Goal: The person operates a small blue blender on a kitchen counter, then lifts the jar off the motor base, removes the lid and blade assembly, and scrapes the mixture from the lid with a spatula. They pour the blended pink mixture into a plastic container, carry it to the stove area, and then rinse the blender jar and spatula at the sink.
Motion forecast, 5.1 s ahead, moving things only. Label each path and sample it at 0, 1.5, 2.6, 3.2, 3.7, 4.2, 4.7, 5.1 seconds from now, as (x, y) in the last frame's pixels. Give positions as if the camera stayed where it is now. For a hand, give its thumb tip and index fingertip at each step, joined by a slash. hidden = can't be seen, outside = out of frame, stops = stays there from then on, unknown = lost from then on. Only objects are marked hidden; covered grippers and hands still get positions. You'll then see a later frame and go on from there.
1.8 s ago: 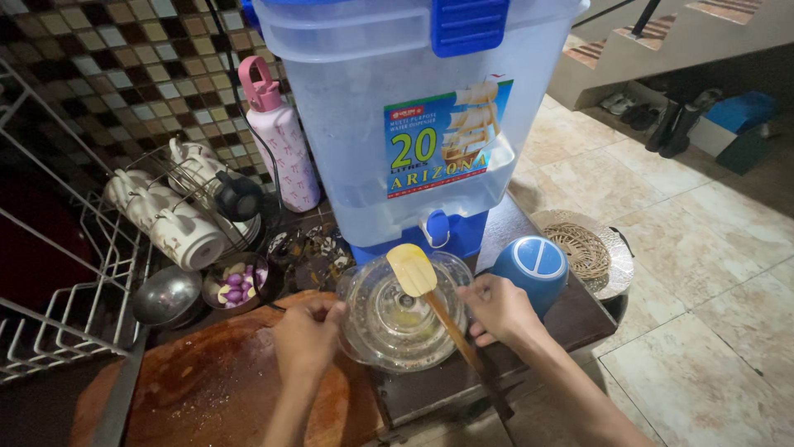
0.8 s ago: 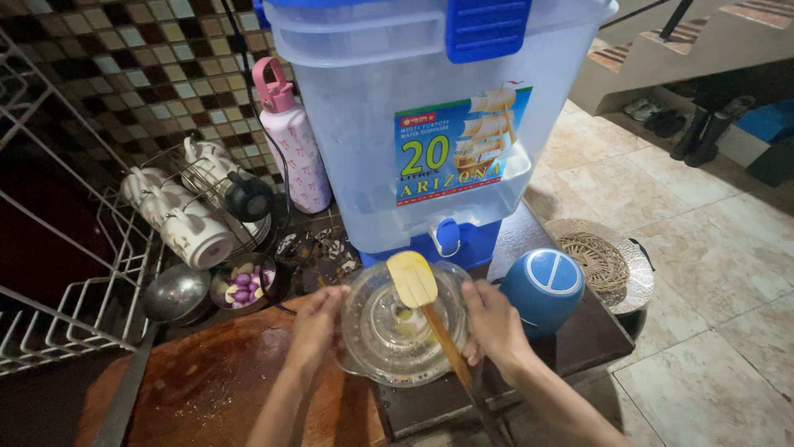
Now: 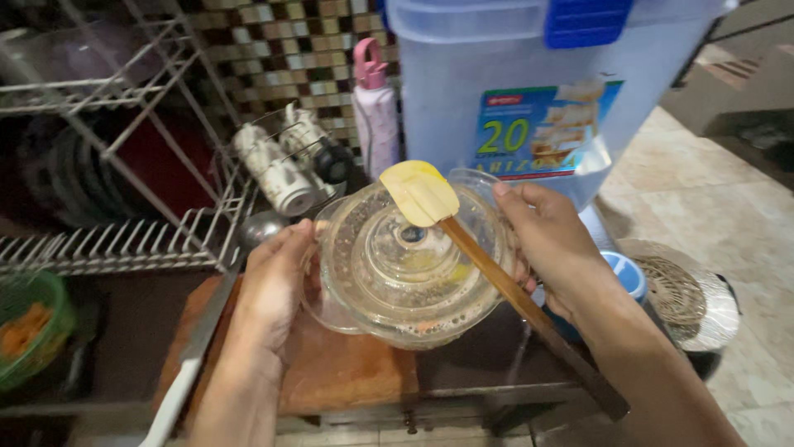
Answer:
clear blender jar with lid: (412, 263) outside outside outside outside outside outside outside
yellow spatula with wooden handle: (502, 283) outside outside outside outside outside outside outside
left hand: (307, 224)/(334, 234) outside outside outside outside outside outside outside
right hand: (502, 190)/(496, 216) (18, 202)/(44, 235) outside outside outside outside outside outside

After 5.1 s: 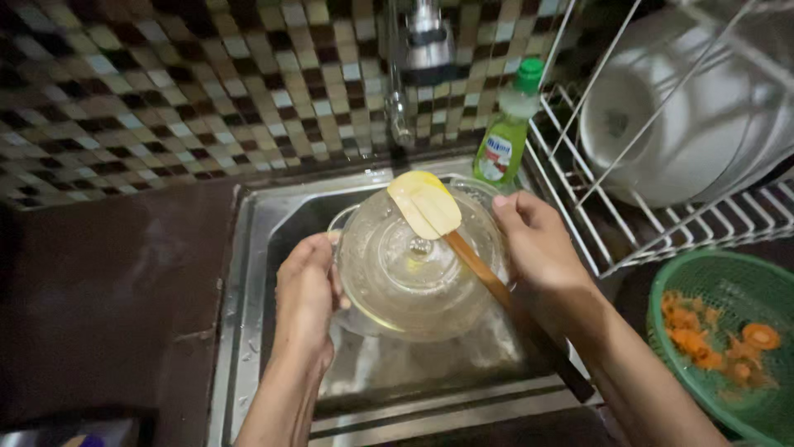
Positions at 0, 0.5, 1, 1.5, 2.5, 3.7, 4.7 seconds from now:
clear blender jar with lid: (419, 266) (422, 274) (426, 282) (425, 289) (418, 283) (416, 304) (416, 304)
yellow spatula with wooden handle: (488, 278) (473, 285) (470, 290) (466, 294) (456, 284) (457, 295) (457, 295)
left hand: (323, 241)/(350, 241) (351, 253)/(366, 252) (364, 267)/(380, 273) (368, 268)/(384, 279) (373, 256)/(381, 270) (418, 265)/(410, 258) (397, 149)/(394, 137)
right hand: (499, 197)/(490, 220) (485, 223)/(481, 241) (478, 241)/(475, 254) (476, 249)/(473, 264) (460, 246)/(462, 249) (415, 241)/(420, 244) (428, 146)/(429, 166)

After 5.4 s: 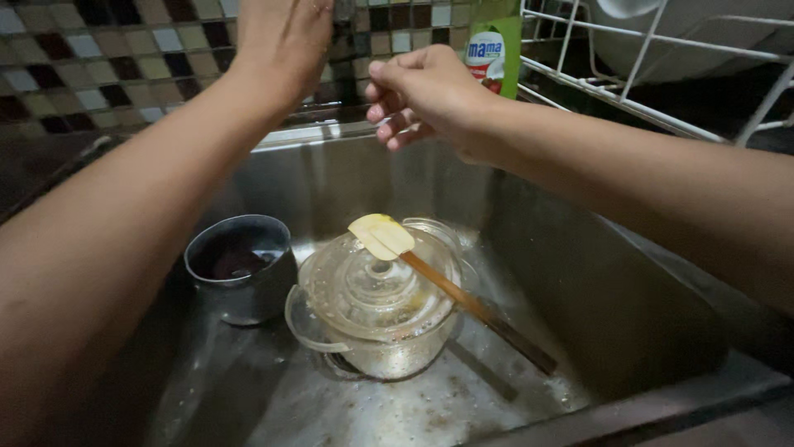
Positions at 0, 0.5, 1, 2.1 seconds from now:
yellow spatula with wooden handle: (447, 287) (447, 287) (447, 287) (440, 216)
left hand: (314, 9)/(318, 9) (353, 92)/(344, 40) (396, 191)/(409, 191) (380, 101)/(382, 90)
right hand: (374, 66)/(374, 98) (374, 151)/(369, 166) (391, 251)/(388, 219) (396, 112)/(389, 123)

